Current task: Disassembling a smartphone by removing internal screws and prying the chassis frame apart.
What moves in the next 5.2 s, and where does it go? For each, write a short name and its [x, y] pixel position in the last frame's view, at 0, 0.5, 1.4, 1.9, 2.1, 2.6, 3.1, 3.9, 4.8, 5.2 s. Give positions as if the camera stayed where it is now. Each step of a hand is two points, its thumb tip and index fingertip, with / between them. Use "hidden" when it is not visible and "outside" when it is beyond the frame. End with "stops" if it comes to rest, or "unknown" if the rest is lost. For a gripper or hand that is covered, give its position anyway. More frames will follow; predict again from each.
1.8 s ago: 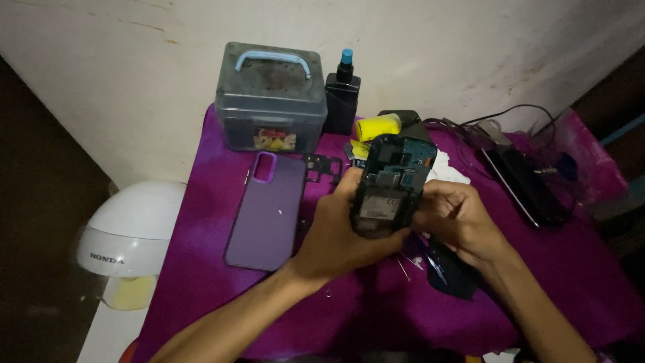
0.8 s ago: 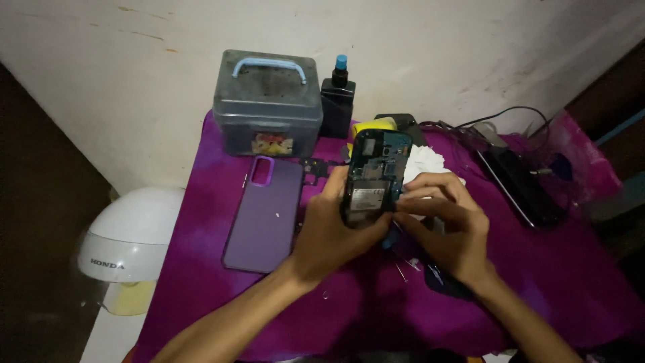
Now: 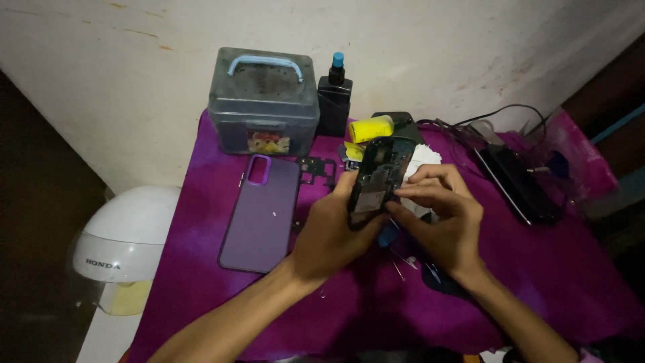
opened black smartphone with exposed circuit board: [380, 183] [376, 179] [379, 183] [380, 183] [382, 184] [366, 173] [368, 175] [376, 179] [381, 185] [369, 175]
left hand: [390, 221]/[376, 177] [387, 213]/[373, 175] [380, 208]/[378, 176] [379, 207]/[376, 172] [382, 210]/[380, 175] [376, 196]/[360, 165] [394, 212]/[361, 168] [390, 217]/[365, 173] [383, 219]/[371, 182] [392, 214]/[361, 172]
right hand: [388, 203]/[398, 191] [405, 190]/[413, 180] [381, 197]/[387, 193] [385, 198]/[402, 179] [387, 191]/[403, 173] [392, 202]/[399, 196] [398, 192]/[401, 183] [400, 203]/[404, 191] [394, 208]/[396, 188] [392, 204]/[396, 176]

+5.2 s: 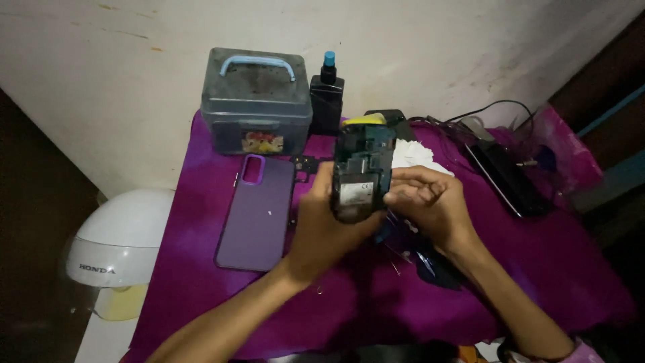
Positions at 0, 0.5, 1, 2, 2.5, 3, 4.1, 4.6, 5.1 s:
opened black smartphone with exposed circuit board: [363, 172] [362, 164] [361, 162] [361, 168] [366, 172] [373, 174] [377, 178] stops
left hand: [386, 209]/[355, 169] [396, 211]/[366, 158] [383, 225]/[359, 150] [390, 218]/[362, 170] [396, 223]/[371, 178] [390, 223]/[368, 176] [396, 227]/[376, 177] [398, 228]/[377, 177] [391, 226]/[372, 175]
right hand: [386, 200]/[389, 172] [382, 220]/[383, 188] [383, 218]/[383, 183] [385, 210]/[383, 191] [400, 198]/[397, 179] [396, 202]/[407, 185] [400, 205]/[408, 188] [398, 199]/[402, 194] [402, 188]/[404, 188]

